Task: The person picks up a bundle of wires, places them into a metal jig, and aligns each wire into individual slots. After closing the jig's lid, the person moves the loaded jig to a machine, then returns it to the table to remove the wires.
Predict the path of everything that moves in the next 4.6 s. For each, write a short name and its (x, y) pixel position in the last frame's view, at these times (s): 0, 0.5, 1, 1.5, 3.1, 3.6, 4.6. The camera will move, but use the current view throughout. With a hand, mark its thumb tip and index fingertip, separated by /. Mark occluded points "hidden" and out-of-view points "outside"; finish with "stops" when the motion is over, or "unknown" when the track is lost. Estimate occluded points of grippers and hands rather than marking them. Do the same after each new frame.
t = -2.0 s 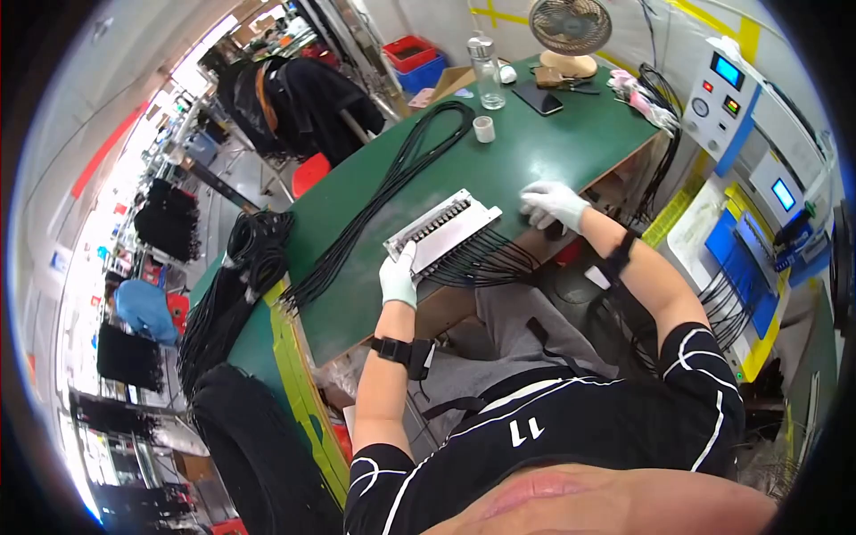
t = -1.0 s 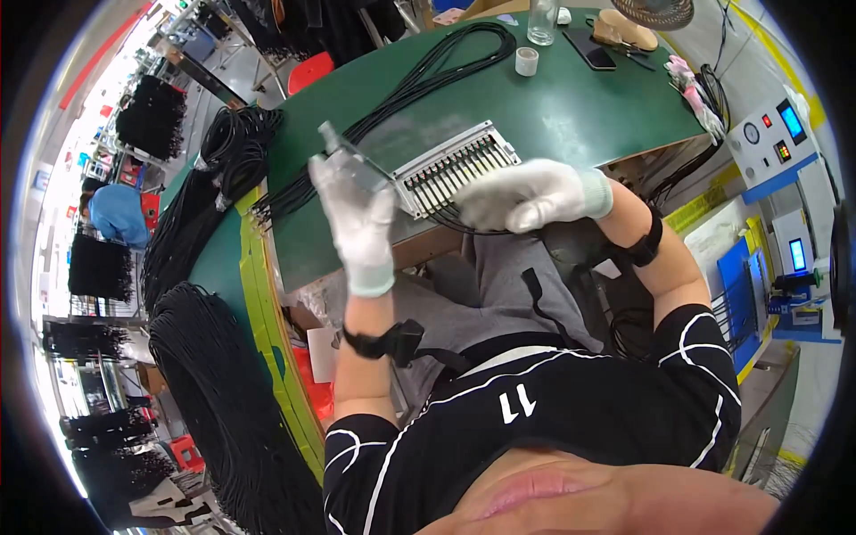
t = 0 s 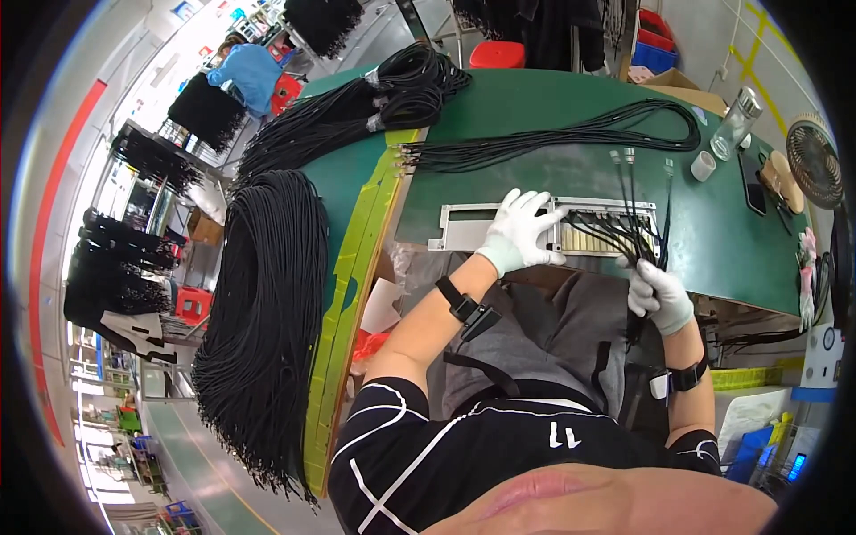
metal jig with hinged lid: (578, 227) (583, 237) (581, 230) (581, 230) (574, 213) (571, 203) (566, 213)
bundle of black wires: (642, 261) (614, 299) (656, 320) (582, 251) hidden hidden hidden
left hand: (560, 261)/(562, 208) (555, 259)/(561, 208) (588, 337)/(619, 271) (428, 151)/(451, 153) (265, 231)/(259, 231) (254, 210)/(253, 235) (240, 220)/(246, 218)
right hand: (642, 263)/(621, 263) (601, 309)/(588, 311) (634, 342)/(621, 338) (678, 312)/(683, 297) (635, 214)/(642, 178) (622, 212)/(632, 179) (630, 206)/(637, 173)

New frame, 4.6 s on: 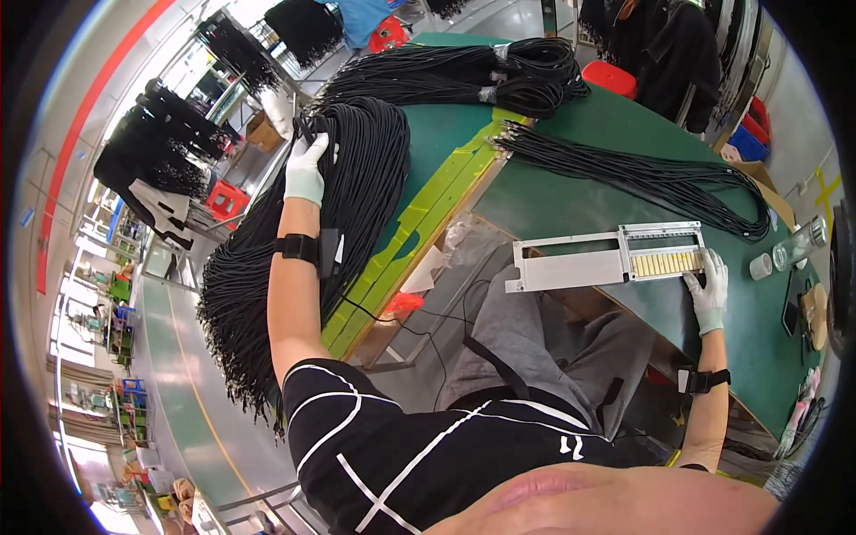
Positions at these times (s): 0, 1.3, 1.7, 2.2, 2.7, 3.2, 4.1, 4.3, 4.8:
bundle of black wires: hidden hidden hidden hidden hidden (285, 146) (287, 171) (298, 193) (324, 269)
left hand: (320, 134)/(327, 134) (315, 136)/(311, 137) (315, 136)/(311, 138) (312, 134)/(313, 128) (310, 130)/(315, 127) (275, 125)/(291, 125) (285, 135)/(287, 144) (324, 156)/(322, 166) (409, 252)/(390, 243)

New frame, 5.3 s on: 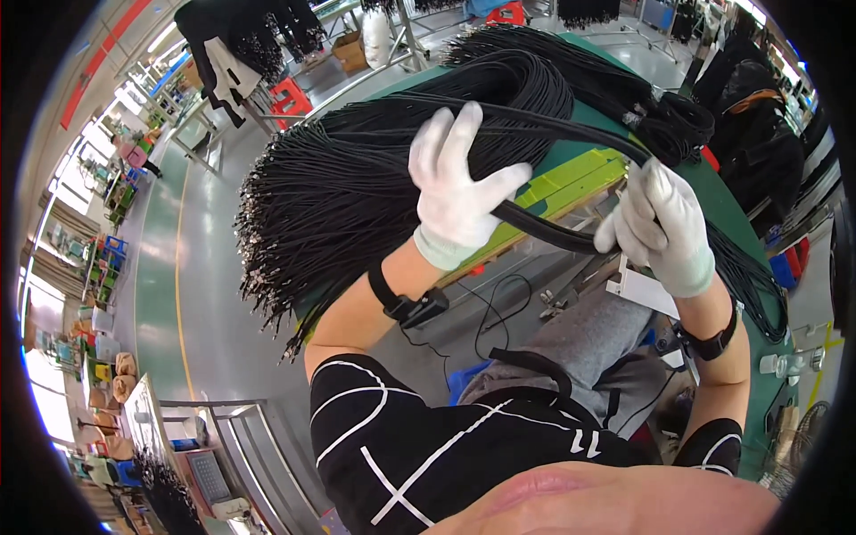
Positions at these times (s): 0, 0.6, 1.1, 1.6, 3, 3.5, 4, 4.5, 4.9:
metal jig with hinged lid: (645, 290) (645, 290) (645, 290) (645, 290) (692, 302) (678, 302) (684, 303) (688, 296) (695, 299)
bundle of black wires: (535, 174) (617, 209) (696, 321) (725, 385) (726, 394) (733, 384) (738, 366) (737, 367) (738, 381)
left hand: (510, 187)/(513, 169) (374, 110)/(378, 100) (563, 133)/(592, 136) (706, 314)/(706, 317) (625, 312)/(650, 285) (656, 285)/(663, 268) (675, 305)/(675, 298) (664, 279)/(664, 274) (661, 282)/(664, 279)
right hand: (662, 166)/(641, 217) (824, 324)/(812, 322) (792, 395)/(787, 394) (748, 401)/(776, 388) (701, 351)/(719, 333) (711, 316)/(718, 313) (684, 328)/(690, 319) (685, 332)/(689, 325) (689, 336)/(694, 337)

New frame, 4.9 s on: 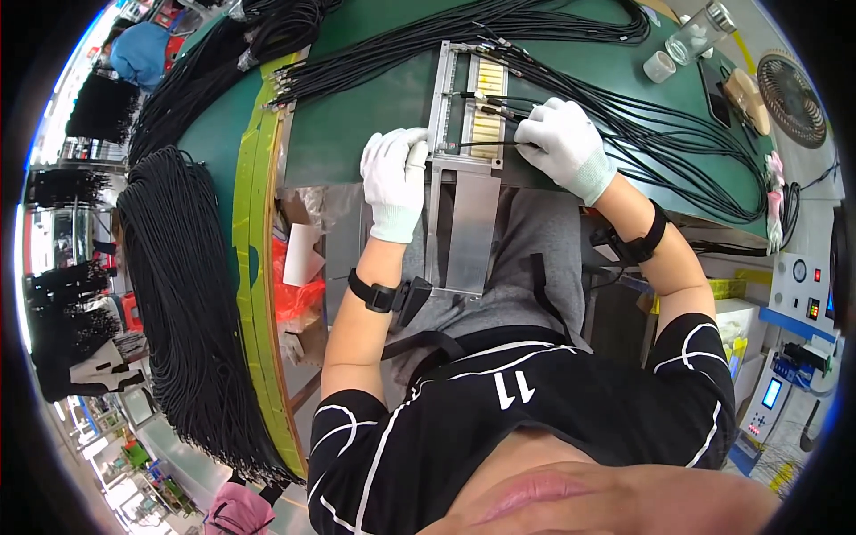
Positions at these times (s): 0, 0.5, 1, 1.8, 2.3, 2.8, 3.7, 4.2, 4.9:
bundle of black wires: (639, 134) (626, 120) (608, 109) (615, 116) (640, 137) (640, 134) (636, 134) (640, 136) (643, 126)
left hand: (421, 145)/(423, 136) (474, 162)/(463, 134) (499, 149)/(488, 137) (464, 135)/(448, 135) (475, 145)/(460, 146) (469, 143)/(455, 148) (424, 130)/(425, 125) (470, 151)/(465, 130) (474, 150)/(472, 136)
right hand: (523, 147)/(529, 142) (518, 142)/(522, 137) (548, 113)/(547, 103) (474, 146)/(470, 126) (478, 162)/(484, 141) (488, 155)/(491, 137) (514, 135)/(520, 131) (514, 146)/(520, 142) (531, 116)/(538, 108)

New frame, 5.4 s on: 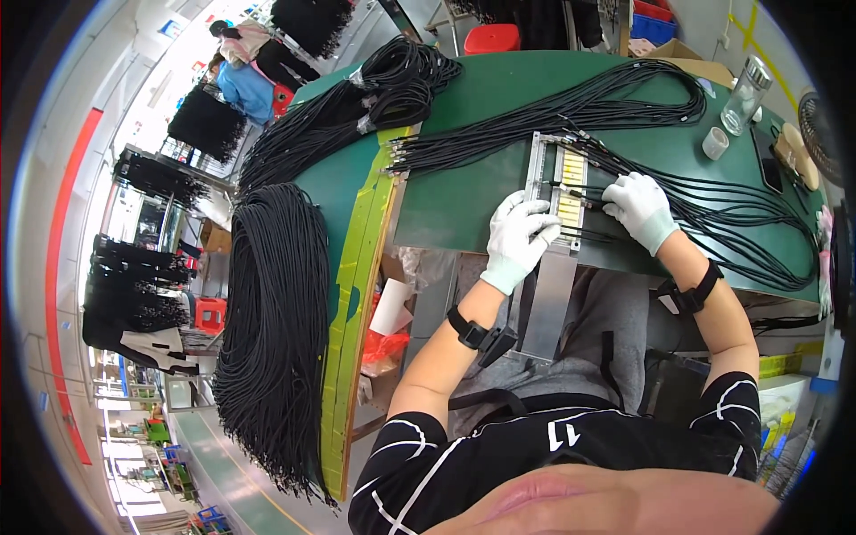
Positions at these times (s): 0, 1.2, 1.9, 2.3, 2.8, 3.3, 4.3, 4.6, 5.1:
left hand: (554, 231)/(554, 219) (526, 210)/(521, 204) (523, 212)/(519, 208) (529, 213)/(526, 205) (518, 206)/(521, 202) (530, 211)/(533, 203) (550, 220)/(540, 216) (531, 209)/(528, 208) (517, 198)/(520, 194)
right hand: (608, 208)/(613, 201) (591, 229)/(595, 217) (604, 221)/(607, 216) (580, 221)/(584, 212) (582, 219)/(586, 213) (580, 219)/(584, 213) (556, 225)/(560, 215) (602, 215)/(606, 206) (596, 213)/(600, 209)

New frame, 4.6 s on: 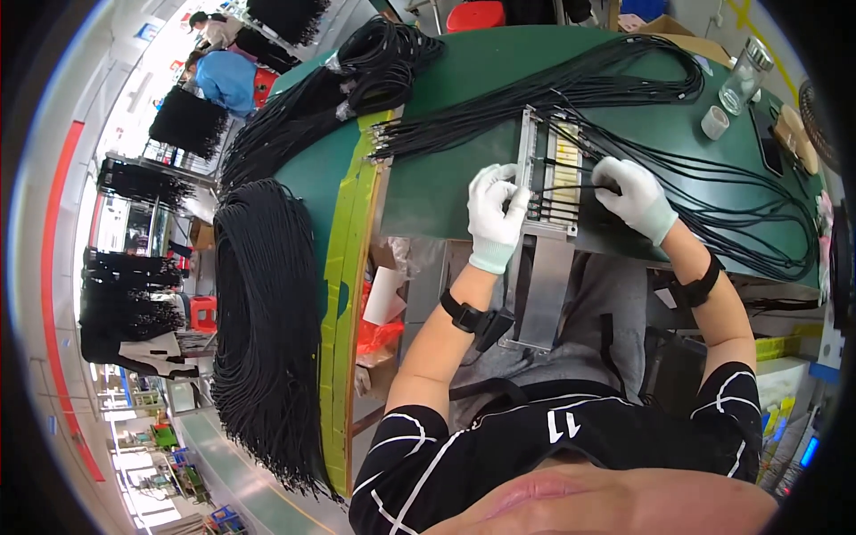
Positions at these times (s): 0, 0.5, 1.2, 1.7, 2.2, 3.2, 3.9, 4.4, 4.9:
left hand: (519, 192)/(516, 191) (504, 182)/(506, 177) (552, 204)/(550, 188) (532, 193)/(524, 192) (507, 175)/(507, 173) (558, 202)/(557, 186) (537, 197)/(529, 197) (531, 198)/(527, 196) (507, 184)/(510, 178)
right hand: (595, 197)/(599, 186) (588, 194)/(592, 190) (584, 170)/(588, 159) (545, 208)/(547, 192) (584, 186)/(585, 177) (586, 153)/(588, 145) (590, 188)/(588, 175) (581, 195)/(583, 187) (583, 185)/(585, 178)

